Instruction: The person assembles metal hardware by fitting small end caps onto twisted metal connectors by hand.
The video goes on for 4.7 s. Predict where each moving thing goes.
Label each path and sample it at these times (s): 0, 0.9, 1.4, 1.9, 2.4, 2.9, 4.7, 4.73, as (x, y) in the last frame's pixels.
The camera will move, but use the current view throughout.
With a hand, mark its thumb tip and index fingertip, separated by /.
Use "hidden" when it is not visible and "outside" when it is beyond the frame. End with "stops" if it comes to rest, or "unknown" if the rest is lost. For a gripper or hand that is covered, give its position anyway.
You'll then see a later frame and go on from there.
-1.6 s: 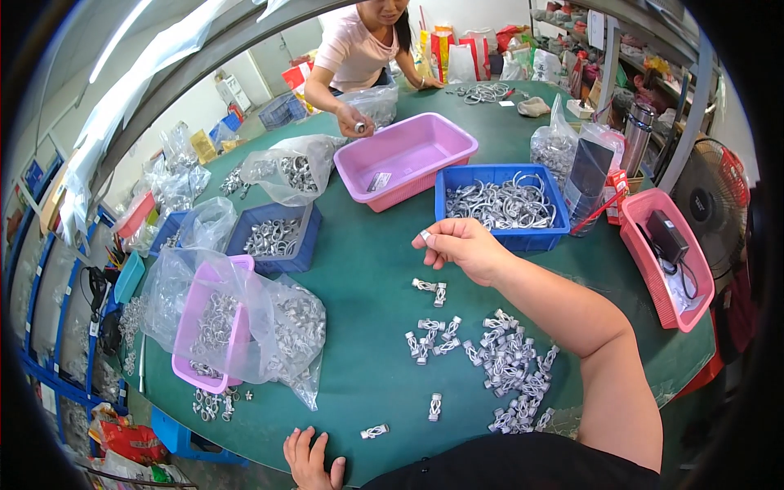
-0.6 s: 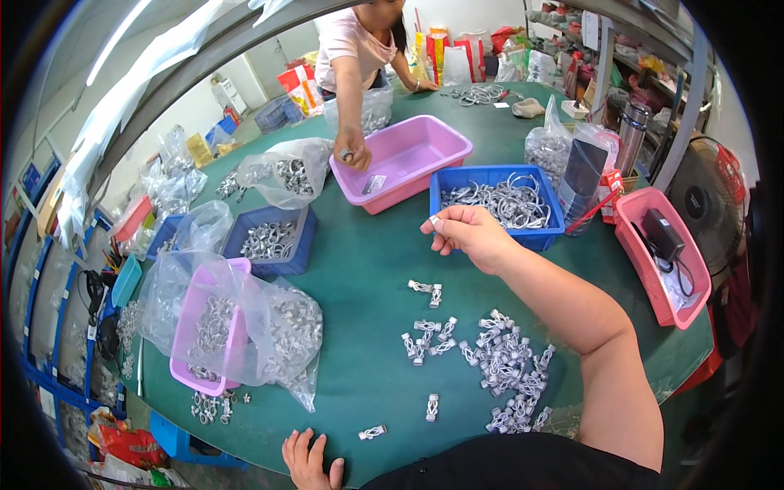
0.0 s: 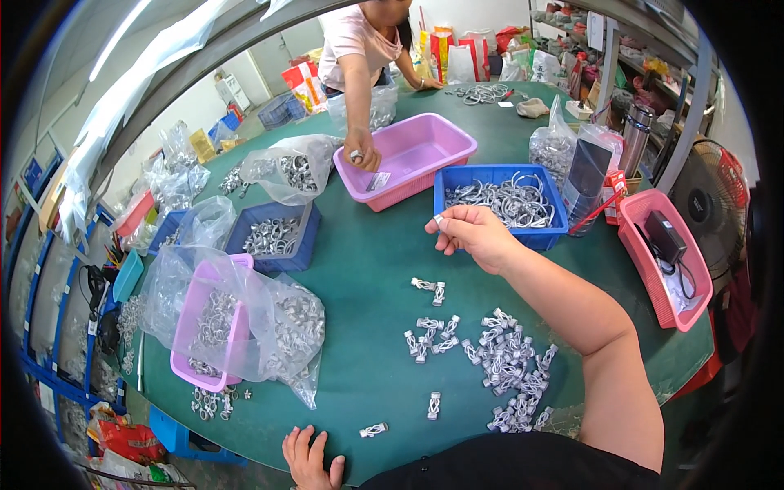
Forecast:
small silver metal end cap: (439, 219) (435, 218) (437, 220) (430, 232) (491, 130) (368, 187) (325, 190) (325, 190)
right hand: (438, 221)/(432, 227) (437, 228)/(429, 227) (438, 232)/(429, 225) (432, 244)/(422, 235) (489, 132)/(484, 136) (364, 196)/(369, 196) (321, 192)/(322, 194) (320, 192)/(321, 194)

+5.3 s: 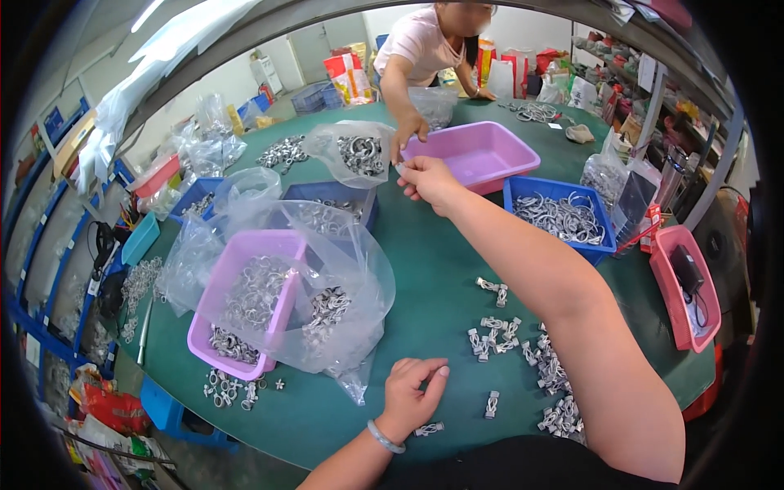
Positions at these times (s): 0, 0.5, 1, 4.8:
small silver metal end cap: (401, 168) (399, 164) (395, 152) hidden
right hand: (397, 168)/(396, 172) (396, 164)/(395, 166) (397, 162)/(395, 148) (604, 433)/(620, 416)

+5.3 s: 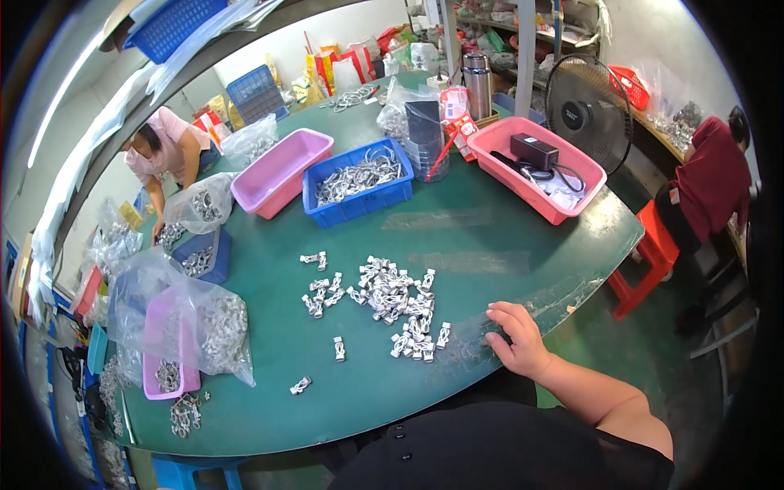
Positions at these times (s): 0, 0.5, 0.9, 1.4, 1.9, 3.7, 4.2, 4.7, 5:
right hand: (490, 334)/(492, 312) (353, 183)/(321, 123) (353, 156)/(366, 100) (418, 295)/(392, 277) (452, 285)/(436, 268) (457, 288)/(444, 274) stops

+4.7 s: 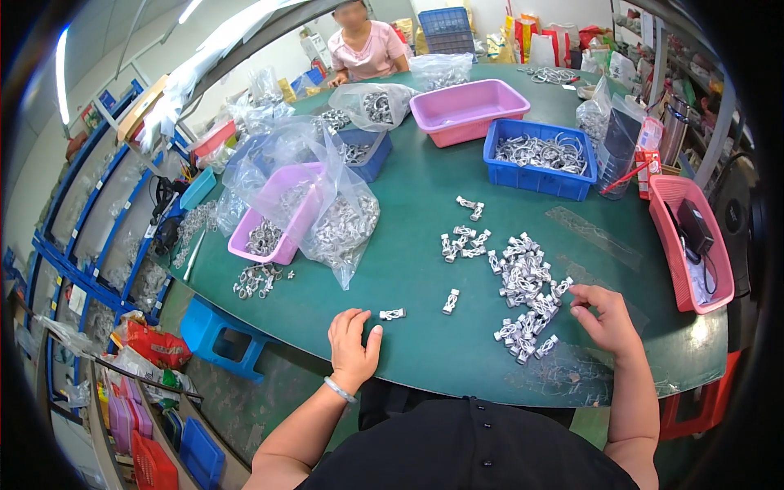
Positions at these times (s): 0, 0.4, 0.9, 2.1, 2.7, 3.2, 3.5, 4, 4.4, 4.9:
twisted silver metal connector: (392, 314) (392, 314) (392, 314) (392, 314) (392, 314) (414, 304) (459, 280) (465, 272) (469, 270) (470, 275)
twisted silver metal connector: (451, 301) (451, 301) (451, 301) (451, 301) (450, 303) (445, 321) (451, 319) stops
right hand: (577, 311)/(574, 291) (575, 309)/(573, 290) (574, 311)/(572, 290) (562, 299)/(557, 282) (470, 298)/(460, 295) (459, 317)/(448, 296) (483, 286)/(473, 278) (483, 282)/(477, 278) (488, 281)/(481, 277) (486, 283)/(483, 274)

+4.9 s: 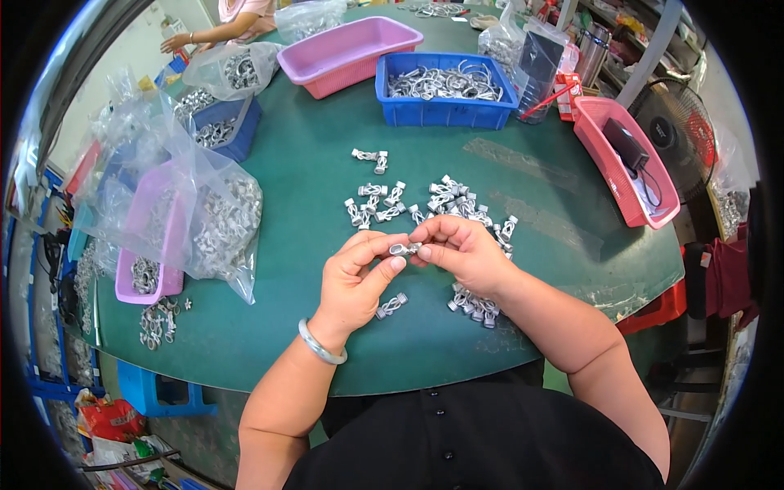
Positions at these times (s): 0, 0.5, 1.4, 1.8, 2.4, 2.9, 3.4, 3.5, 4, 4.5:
twisted silver metal connector: (404, 249) (402, 242) (409, 252) (407, 243) (406, 257) (400, 256) (361, 240) (336, 242) (360, 260) (364, 263)
twisted silver metal connector: (392, 305) (392, 305) (392, 305) (392, 305) (392, 305) (392, 305) (392, 305) (392, 305) (397, 253) (405, 252)
left hand: (401, 263)/(406, 239) (387, 253)/(393, 227) (398, 259)/(409, 234) (392, 255)/(379, 214) (407, 267)/(386, 222) (416, 270)/(404, 248) (371, 232)/(367, 233) (334, 220)/(340, 216) (357, 230)/(373, 226) (392, 255)/(399, 235)
right hand: (422, 250)/(414, 240) (427, 251)/(422, 234) (421, 262)/(419, 237) (426, 258)/(423, 226) (418, 261)/(407, 233) (412, 270)/(389, 248) (415, 273)/(397, 245) (413, 295)/(396, 277) (416, 264)/(411, 255) (419, 254)/(408, 246)

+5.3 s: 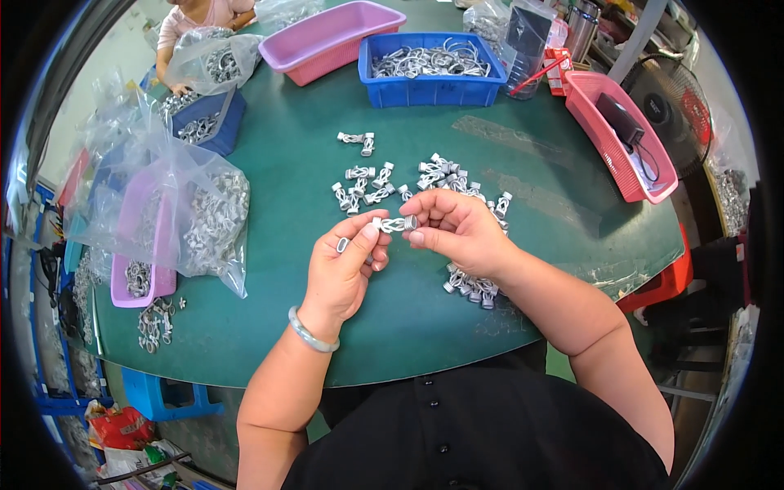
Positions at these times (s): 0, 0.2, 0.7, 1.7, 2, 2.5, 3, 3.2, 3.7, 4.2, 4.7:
twisted silver metal connector: (345, 247) (347, 248) (348, 247) (323, 238) (311, 225) (338, 235) (338, 241) (344, 253) (341, 245) (338, 237) (343, 234)
twisted silver metal connector: (394, 224) (394, 226) (388, 232) hidden hidden (348, 233) (349, 238) (355, 246) (358, 251) stops
twisted silver metal connector: (379, 192) (379, 192) (379, 192) (379, 192) (378, 199) (380, 220) (384, 225) (388, 230) (386, 226) stops
left hand: (371, 226)/(383, 212) (370, 226)/(388, 221) (372, 227)/(387, 217) (323, 207)/(325, 193) (335, 208)/(332, 196) (366, 225)/(375, 203) (372, 230)/(378, 209) (386, 243)/(378, 214) (385, 243)/(376, 219) (360, 220)/(373, 211) (363, 225)/(376, 212)
right hand: (414, 235)/(403, 211) (413, 238)/(400, 213) (412, 249)/(396, 223) (396, 193)/(393, 183) (395, 198)/(394, 187) (399, 223)/(400, 229) (401, 230)/(398, 235) (403, 232)/(403, 228) (403, 229)/(399, 222) (407, 225)/(398, 218) (407, 233)/(393, 223)

